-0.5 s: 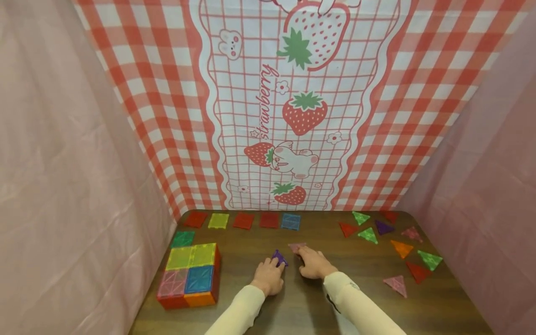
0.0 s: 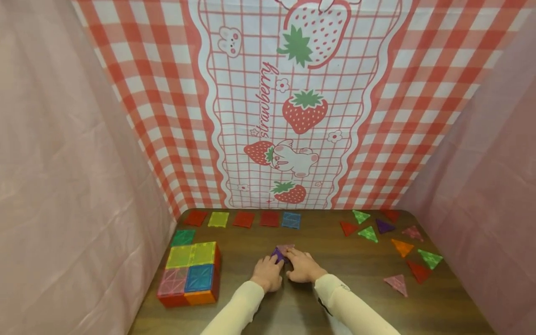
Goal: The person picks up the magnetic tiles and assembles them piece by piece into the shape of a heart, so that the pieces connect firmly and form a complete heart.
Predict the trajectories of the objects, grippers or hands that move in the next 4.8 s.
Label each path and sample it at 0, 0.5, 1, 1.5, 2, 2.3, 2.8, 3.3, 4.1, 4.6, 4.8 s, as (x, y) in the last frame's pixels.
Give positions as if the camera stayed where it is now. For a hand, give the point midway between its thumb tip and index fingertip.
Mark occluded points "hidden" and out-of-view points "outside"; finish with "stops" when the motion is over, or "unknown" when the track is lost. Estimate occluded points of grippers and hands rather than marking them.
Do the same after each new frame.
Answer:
red triangle tile: (348, 228) (348, 228) (348, 228) (347, 227) (343, 233) (325, 242) (313, 247) (299, 254) stops
left hand: (288, 268) (287, 267) (290, 268) (289, 269) (288, 269) (289, 270) (288, 270) (289, 270) (277, 255) stops
right hand: (291, 261) (292, 263) (311, 238) (341, 237) (338, 242) (328, 250) (316, 258) (305, 263) (306, 257) (305, 258) (304, 252)

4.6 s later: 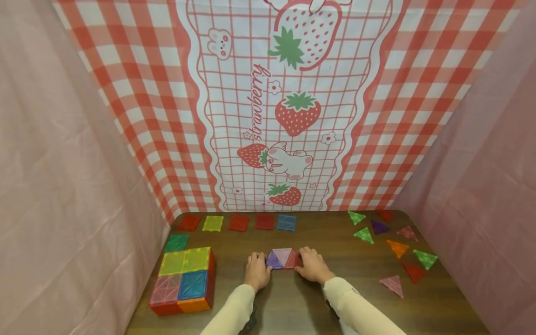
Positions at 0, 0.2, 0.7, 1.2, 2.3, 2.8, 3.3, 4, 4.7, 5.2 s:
purple triangle tile: (273, 262) (273, 261) (275, 247) stops
pink triangle tile: (282, 255) (282, 254) (285, 245) stops
red triangle tile: (292, 261) (292, 258) (294, 247) stops
pink triangle tile: (393, 284) (393, 284) (393, 284) (393, 284) hidden (384, 281) (342, 277) (285, 271) (284, 273) (279, 273)
left hand: (273, 262) (273, 258) (275, 245) (276, 245) (276, 246) (275, 247) (275, 260) (286, 276) (284, 275) (279, 276)
right hand: (301, 261) (300, 255) (301, 246) (302, 244) (362, 259) (387, 278) unknown

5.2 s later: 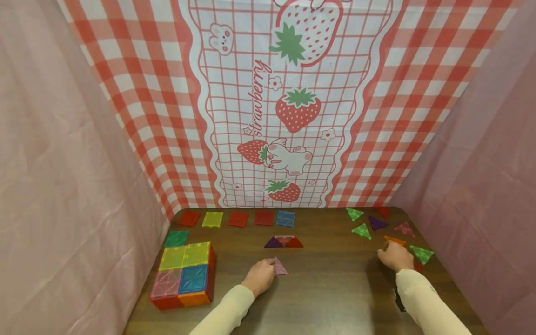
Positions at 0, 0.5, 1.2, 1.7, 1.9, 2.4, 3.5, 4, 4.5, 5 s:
red triangle tile: (417, 266) (400, 261) (331, 258) (299, 263) (293, 264) (284, 263) stops
green triangle tile: (362, 231) (362, 231) (362, 231) (362, 231) (362, 231) (362, 231) (362, 231) (361, 230) (362, 234) (347, 241)
right hand: (385, 249) (401, 264) (337, 264) (307, 267) (299, 268) (292, 268) (348, 249) (364, 239) (365, 242) (350, 250)

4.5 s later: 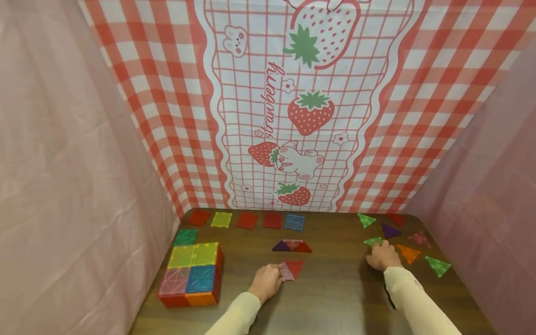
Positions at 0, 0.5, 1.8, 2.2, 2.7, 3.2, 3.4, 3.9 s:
pink triangle tile: (286, 273) (286, 273) (286, 273) (285, 273) (285, 273) (284, 264) (283, 259) (282, 258)
red triangle tile: (295, 267) (295, 267) (295, 267) (295, 268) (294, 267) (293, 261) stops
green triangle tile: (374, 242) (358, 248) (304, 272) (306, 273) (304, 274) (303, 264) stops
left hand: (287, 276) (287, 276) (287, 277) (286, 271) (285, 273) (285, 262) (285, 258) (283, 257)
right hand: (377, 250) (361, 257) (310, 281) (313, 273) (313, 276) (311, 261) (310, 257) (311, 262)

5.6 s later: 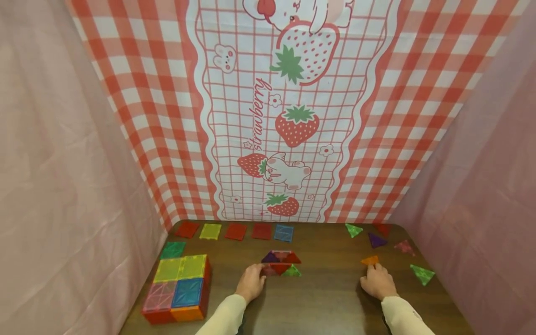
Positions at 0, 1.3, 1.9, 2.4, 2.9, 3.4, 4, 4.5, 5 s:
orange triangle tile: (371, 262) (288, 298) (286, 300) (277, 298) stops
green triangle tile: (422, 274) (422, 274) (422, 274) (422, 274) (395, 272) (370, 270) (319, 285) (292, 294) (284, 289)
left hand: (270, 271) (293, 298) (290, 298) (281, 297) stops
right hand: (367, 271) (295, 306) (308, 297) (390, 266) unknown

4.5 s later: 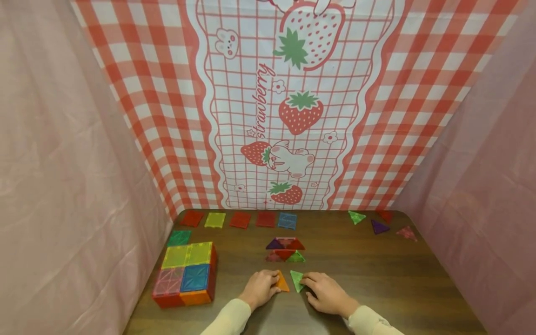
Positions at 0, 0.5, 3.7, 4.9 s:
purple triangle tile: (379, 227) (379, 227) hidden (335, 263)

